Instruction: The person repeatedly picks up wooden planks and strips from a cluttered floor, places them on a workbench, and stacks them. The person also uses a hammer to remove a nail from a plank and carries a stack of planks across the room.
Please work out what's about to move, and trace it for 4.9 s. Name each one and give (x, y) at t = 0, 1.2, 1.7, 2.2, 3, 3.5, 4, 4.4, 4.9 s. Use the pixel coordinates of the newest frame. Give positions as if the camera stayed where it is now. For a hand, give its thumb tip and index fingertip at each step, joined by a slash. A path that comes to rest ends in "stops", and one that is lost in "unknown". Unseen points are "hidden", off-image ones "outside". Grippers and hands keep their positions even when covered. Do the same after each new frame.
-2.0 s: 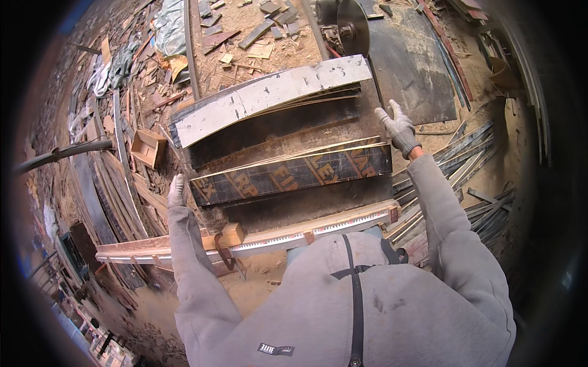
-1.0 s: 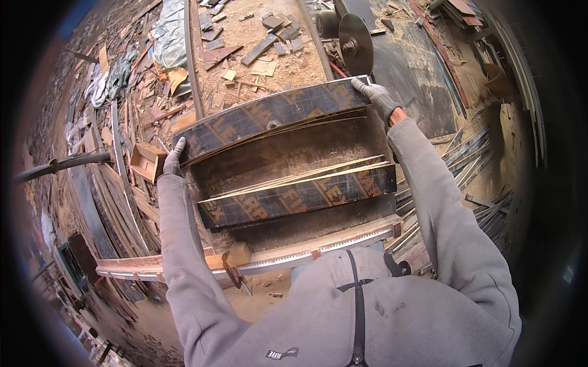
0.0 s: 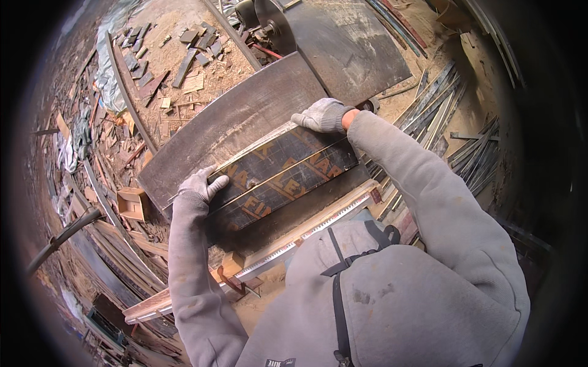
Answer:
dark printed plywood plank: (262, 161) (342, 114) stops
stack of plywood strips: (260, 158) (320, 116) stops
left hand: (220, 176)/(208, 165) (256, 136)/(225, 112) (261, 130)/(215, 135) (269, 134)/(225, 138) (259, 136)/(223, 139) (248, 141)/(222, 141) (257, 144)/(226, 140) (224, 171)/(187, 156) (197, 183)/(165, 167)
right hand: (294, 116)/(304, 118) (304, 184)/(300, 193) (329, 156)/(318, 139) (330, 140)/(324, 132) (334, 168)/(328, 139) (338, 162)/(331, 139) (360, 163)/(352, 142) (361, 194)/(351, 172) (357, 186)/(350, 161)

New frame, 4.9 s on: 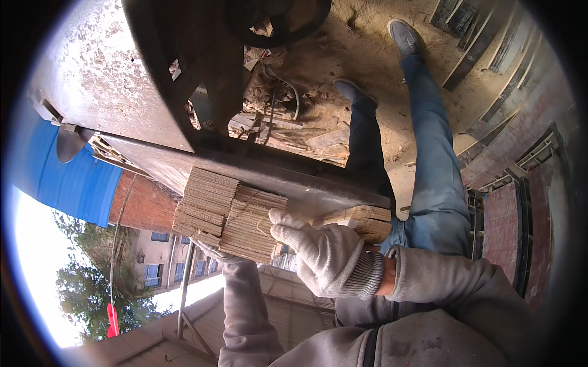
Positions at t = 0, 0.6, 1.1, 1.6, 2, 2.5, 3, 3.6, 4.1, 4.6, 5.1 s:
dark printed plywood plank: hidden hidden hidden (250, 120) (250, 120) (250, 120) (250, 120) (249, 117) (244, 124) (250, 113) (234, 140)
left hand: (214, 238)/(200, 224) (214, 236)/(209, 210) (246, 204)/(221, 207) (308, 227)/(303, 227) (274, 178)/(271, 176) (305, 111)/(304, 114) (299, 113)/(301, 122) (304, 113)/(302, 113) (294, 118)/(290, 117) (294, 109)/(287, 111) (274, 141)/(268, 138)
right hand: (300, 255)/(278, 231) (313, 229)/(297, 203) (330, 245)/(311, 244) (291, 228)/(277, 224) (254, 194)/(232, 188) (273, 235)/(250, 221) (292, 234)/(265, 240) (290, 248)/(263, 234) (285, 245)/(259, 232) (282, 239)/(258, 224) (278, 228)/(262, 213)

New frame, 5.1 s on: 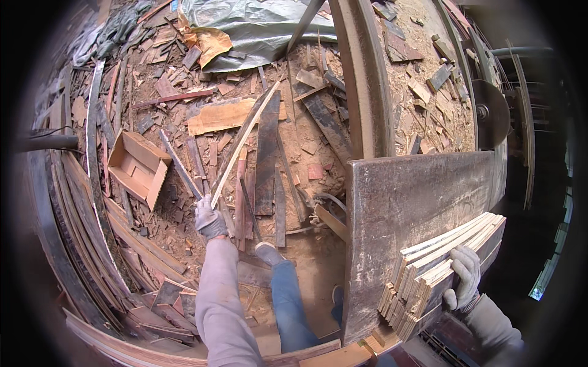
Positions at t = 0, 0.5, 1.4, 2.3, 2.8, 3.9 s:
dark printed plywood plank: (241, 145) (255, 228) (404, 293) (425, 221) (424, 235) (455, 258)
left hand: (212, 207)/(210, 195) (141, 312)/(142, 298) (300, 360)/(265, 366) (390, 212)/(351, 202) (388, 233)/(338, 226) (397, 237)/(368, 229)
right hand: (446, 296)/(455, 263) (421, 268)/(439, 240) (476, 221)/(475, 208) (485, 192)/(473, 183) (487, 202)/(473, 197) (490, 228)/(478, 229)

